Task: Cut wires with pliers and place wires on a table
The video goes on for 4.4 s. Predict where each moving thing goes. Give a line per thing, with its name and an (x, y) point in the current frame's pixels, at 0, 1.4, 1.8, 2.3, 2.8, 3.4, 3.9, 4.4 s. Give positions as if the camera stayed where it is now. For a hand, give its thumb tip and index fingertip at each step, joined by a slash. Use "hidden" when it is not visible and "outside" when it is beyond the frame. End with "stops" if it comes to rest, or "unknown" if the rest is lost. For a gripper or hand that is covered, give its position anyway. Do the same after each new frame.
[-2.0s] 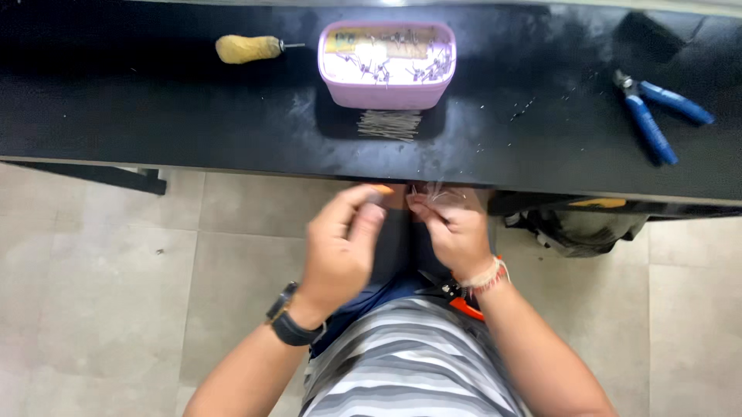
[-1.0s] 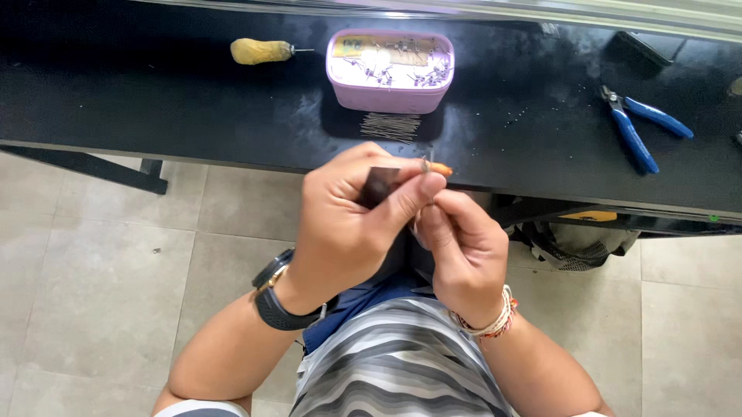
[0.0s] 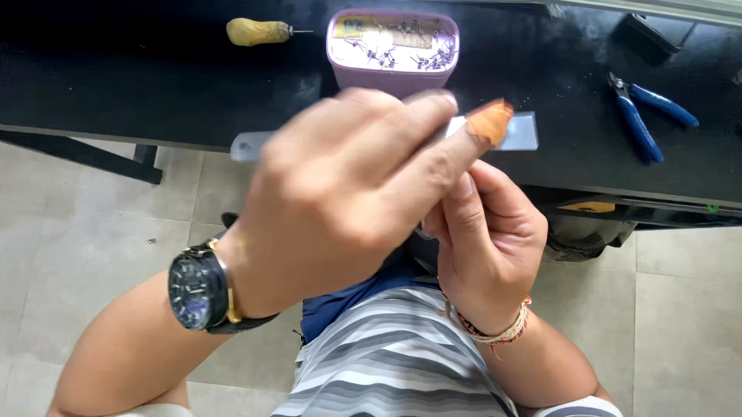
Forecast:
bundle of long thin wires: hidden (455, 150) (498, 156) (331, 286) (354, 274) (347, 271) (377, 226) (388, 217)
steel ruler: (385, 139) (392, 136) (317, 229) (285, 300) (301, 291) (318, 281) (327, 269) (346, 257)
left hand: (458, 164)/(489, 100) (453, 159)/(444, 153) (308, 242)/(322, 227) (289, 251)/(328, 291) (294, 251)/(328, 295) (308, 286)/(319, 308) (324, 273)/(336, 290) (347, 251)/(350, 239)
right hand: (459, 185)/(444, 160) (452, 183)/(443, 154) (450, 163)/(443, 168) (325, 276)/(327, 282) (327, 282)/(338, 287) (344, 269)/(339, 231) (349, 247)/(338, 252) (356, 247)/(344, 251)

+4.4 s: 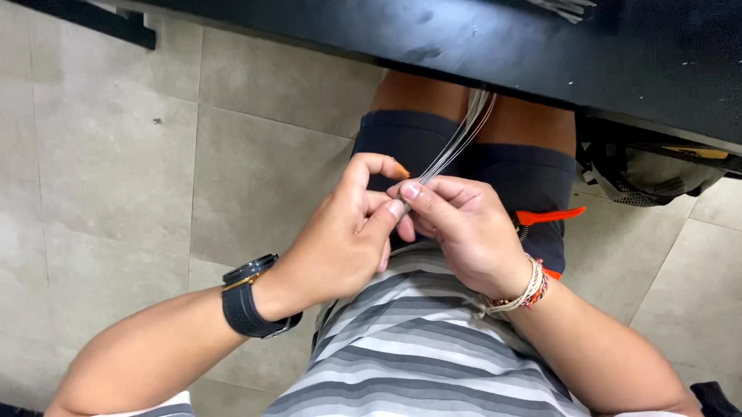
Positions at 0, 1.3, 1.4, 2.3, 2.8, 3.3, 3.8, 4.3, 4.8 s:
bundle of long thin wires: (452, 148) (463, 160) (460, 161) (459, 166) (488, 150) (488, 150) (450, 148) (635, 117) outside
steel ruler: (394, 206) (405, 217) (404, 218) (405, 228) (432, 135) outside (528, 50) (505, 144) (603, 136)
orange-handled cutting pliers: (531, 235) (466, 251) (464, 250) (462, 259) (512, 232) (522, 243) stops
left hand: (397, 200)/(401, 180) (402, 217)/(412, 231) (402, 218)/(412, 231) (401, 227)/(403, 244) (431, 138)/(475, 130) outside (479, 49)/(534, 17) (540, 150)/(560, 121) (736, 161)/(705, 151)
right hand: (409, 193)/(389, 192) (456, 258)/(436, 216) (454, 257)/(433, 216) (453, 269)/(443, 234) (490, 245)/(498, 214) (518, 162)/(541, 114) (462, 127)/(453, 119) (526, 142)/(516, 145) (540, 208)/(528, 193)

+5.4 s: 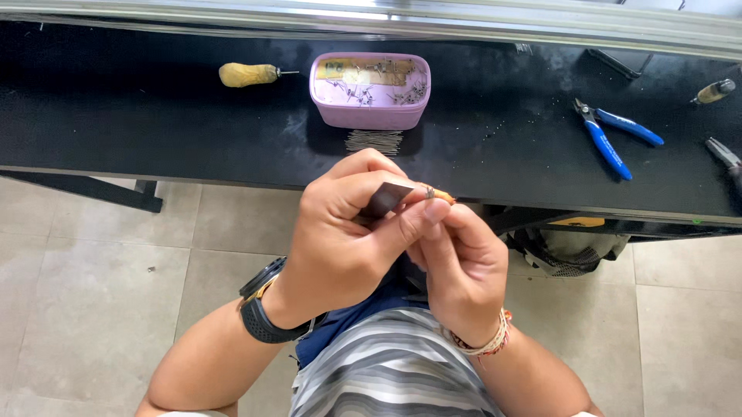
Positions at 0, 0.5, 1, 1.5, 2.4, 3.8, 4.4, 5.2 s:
bundle of long thin wires: (430, 195) (436, 198) (441, 201) (431, 194) (280, 300) (347, 241) (355, 229) (372, 241)
steel ruler: (387, 199) (350, 183) (355, 183) (398, 193) (277, 321) (325, 290) (336, 274) (352, 283)
orange-handled cutting pliers: (448, 303) (448, 303) (448, 303) (448, 303) (448, 303) (448, 303) (441, 302) (399, 297)
left hand: (436, 205)/(428, 213) (417, 210)/(446, 157) (424, 197)/(452, 155) (435, 201)/(437, 192) (284, 274)/(311, 313) (321, 295)/(331, 307) (336, 276)/(343, 268) (352, 284)/(361, 291)
right hand: (429, 223)/(416, 212) (435, 220)/(425, 197) (442, 218)/(425, 197) (441, 218)/(425, 202) (327, 292)/(331, 302) (344, 269)/(350, 291) (424, 314)/(433, 270) (402, 305)/(389, 284)

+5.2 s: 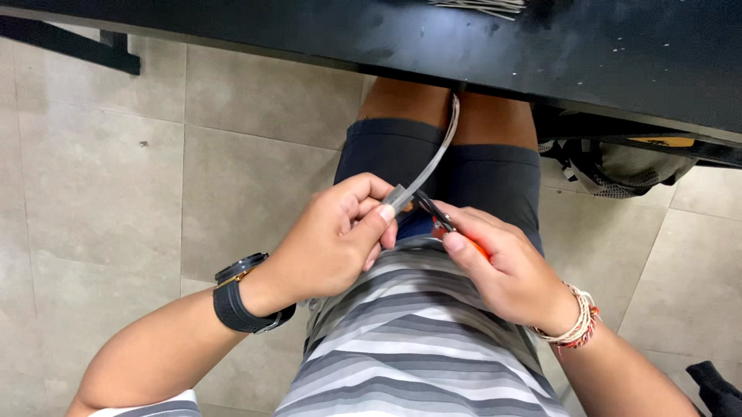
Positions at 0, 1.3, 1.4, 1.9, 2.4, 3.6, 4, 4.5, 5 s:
bundle of long thin wires: (436, 160) (438, 156) (440, 155) (496, 137) (496, 137) (539, 92) (553, 161) (672, 110) (631, 111)
steel ruler: (390, 206) (387, 219) (387, 219) (383, 216) (382, 36) (453, 149) (497, 126) (559, 121) hidden
orange-handled cutting pliers: (452, 233) (447, 245) (447, 244) (451, 241) (496, 231) (505, 239) stops
left hand: (389, 207)/(401, 217) (388, 220)/(403, 226) (387, 221)/(403, 226) (381, 218)/(393, 227) (478, 36)/(485, 36) (488, 149)/(498, 119) (598, 140)/(587, 135) (708, 147)/(646, 177) unknown
right hand: (450, 239)/(431, 206) (436, 252)/(424, 219) (435, 253)/(425, 218) (439, 248)/(428, 219) (475, 249)/(478, 213) (477, 152)/(473, 153) (487, 205)/(476, 197) (564, 181)/(546, 156) (600, 146)/(597, 108)

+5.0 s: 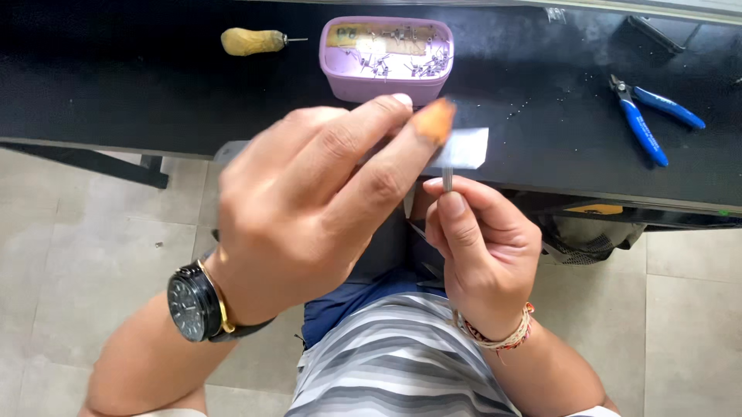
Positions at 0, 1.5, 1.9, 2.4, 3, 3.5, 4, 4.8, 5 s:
bundle of long thin wires: (448, 181) (484, 178) (362, 238) (322, 272) (328, 271) (370, 221) (369, 228) (379, 221) (380, 222)
steel ruler: (352, 151) (322, 214) (313, 266) (299, 287) (320, 281) (330, 273) (343, 269) (349, 266) (349, 267)
orange-handled cutting pliers: (451, 287) (451, 287) (451, 287) (451, 287) (451, 287) (451, 287) (451, 287) (453, 287) (402, 287)
left hand: (408, 172)/(436, 126) (327, 231)/(335, 191) (306, 262)/(322, 268) (304, 245)/(324, 296) (314, 281)/(320, 302) (324, 282)/(325, 299) (338, 272)/(344, 254) (347, 268)/(351, 278) (349, 270)/(352, 280)
right hand: (451, 202)/(446, 182) (461, 181)/(450, 186) (377, 236)/(374, 241) (342, 272)/(350, 280) (347, 273)/(348, 266) (347, 252)/(344, 267) (364, 267)/(365, 269) (460, 301)/(435, 278) (400, 294)/(384, 272)

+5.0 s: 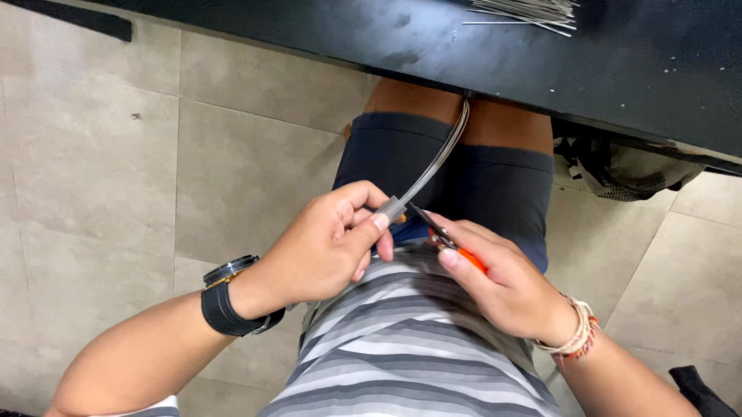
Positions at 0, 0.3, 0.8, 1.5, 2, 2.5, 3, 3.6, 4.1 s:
bundle of long thin wires: (441, 158) (442, 164) (445, 166) (504, 171) (504, 171) (500, 185) (655, 127) hidden hidden
steel ruler: (386, 213) (388, 217) (390, 225) (390, 221) (379, 52) outside (498, 142) (625, 214) (714, 230)
orange-handled cutting pliers: (452, 246) (440, 243) (442, 251) (448, 255) (507, 237) (507, 241) (507, 241) hidden hidden
left hand: (385, 217)/(388, 231) (390, 220)/(400, 230) (392, 226)/(401, 237) (389, 225)/(398, 236) (462, 52)/(505, 50) outside (511, 161)/(535, 125) outside/(702, 260) unknown
right hand: (447, 255)/(426, 216) (431, 251)/(411, 211) (431, 260)/(419, 217) (438, 263)/(427, 228) (486, 250)/(493, 221) (462, 143)/(454, 120) (513, 155)/(507, 173) (544, 242)/(538, 213) (666, 222)/(619, 182)

